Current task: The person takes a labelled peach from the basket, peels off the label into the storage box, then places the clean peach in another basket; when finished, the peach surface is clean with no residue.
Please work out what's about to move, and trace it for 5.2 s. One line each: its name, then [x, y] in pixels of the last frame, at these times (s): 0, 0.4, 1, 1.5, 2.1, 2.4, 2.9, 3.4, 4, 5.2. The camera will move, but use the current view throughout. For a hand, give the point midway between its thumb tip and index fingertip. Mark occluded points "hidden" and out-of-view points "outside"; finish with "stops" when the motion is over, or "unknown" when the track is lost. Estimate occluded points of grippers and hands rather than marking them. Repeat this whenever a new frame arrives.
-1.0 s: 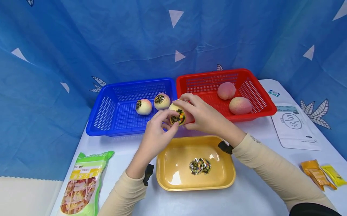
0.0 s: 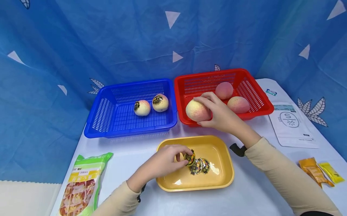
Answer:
pink and yellow peach: [198, 110] [202, 111] [211, 106] [219, 101] [214, 101] [211, 99] stops
round black and gold label: [189, 158] [193, 166] [194, 177] stops
left hand: [190, 161] [194, 166] [188, 134] [184, 117] [185, 118] unknown
right hand: [196, 111] [200, 112] [211, 107] [217, 101] [214, 99] [214, 97] [207, 94] [171, 100] [143, 108] [138, 112]

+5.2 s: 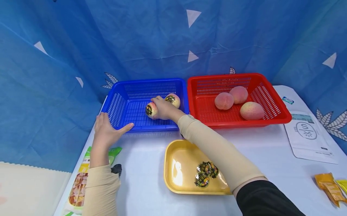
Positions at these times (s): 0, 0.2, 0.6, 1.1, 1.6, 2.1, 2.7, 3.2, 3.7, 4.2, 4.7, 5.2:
pink and yellow peach: [153, 110] [153, 111] [153, 107] [165, 104] [180, 109] [185, 113] [186, 116] [187, 115] [192, 113] [203, 110] [215, 110] [224, 109]
round black and gold label: [149, 110] [149, 112] [149, 108] [161, 106] [176, 109] [181, 115] [182, 120] [183, 120] [187, 119] [195, 133] [202, 167] [203, 171]
right hand: [149, 109] [149, 110] [150, 107] [163, 105] [178, 108] [183, 113] [184, 117] [185, 116] [190, 114] [202, 111] [215, 112] [225, 110]

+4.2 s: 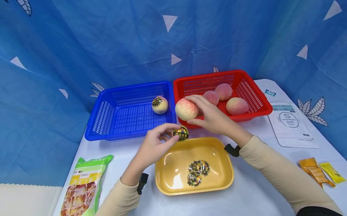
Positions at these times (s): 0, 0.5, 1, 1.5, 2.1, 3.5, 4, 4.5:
pink and yellow peach: [187, 109] [199, 109] [208, 107] [221, 102] [218, 110] [214, 111] stops
round black and gold label: [181, 133] [192, 165] [195, 170] stops
round black and gold label: [157, 102] [157, 102] [157, 102] [157, 102] [157, 102] [155, 102] [154, 103] [153, 109]
left hand: [180, 135] [193, 168] [193, 162] [180, 120] [183, 118] [104, 125] unknown
right hand: [186, 111] [199, 110] [209, 108] [223, 103] [218, 109] [160, 104] [156, 103] [153, 107]

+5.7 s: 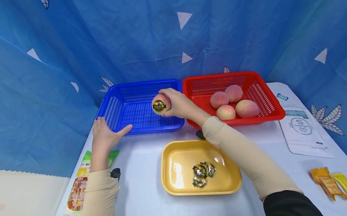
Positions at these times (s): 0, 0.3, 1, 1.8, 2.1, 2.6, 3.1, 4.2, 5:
pink and yellow peach: [162, 104] [167, 104] [172, 111] [174, 110] [174, 110] [174, 112] [173, 113] [189, 106] [205, 107]
round black and gold label: [159, 106] [165, 106] [171, 113] [172, 113] [172, 114] [171, 115] [172, 117] [178, 126] [197, 172]
right hand: [159, 104] [164, 103] [171, 110] [172, 110] [172, 111] [171, 113] [172, 113] [187, 106] [204, 107]

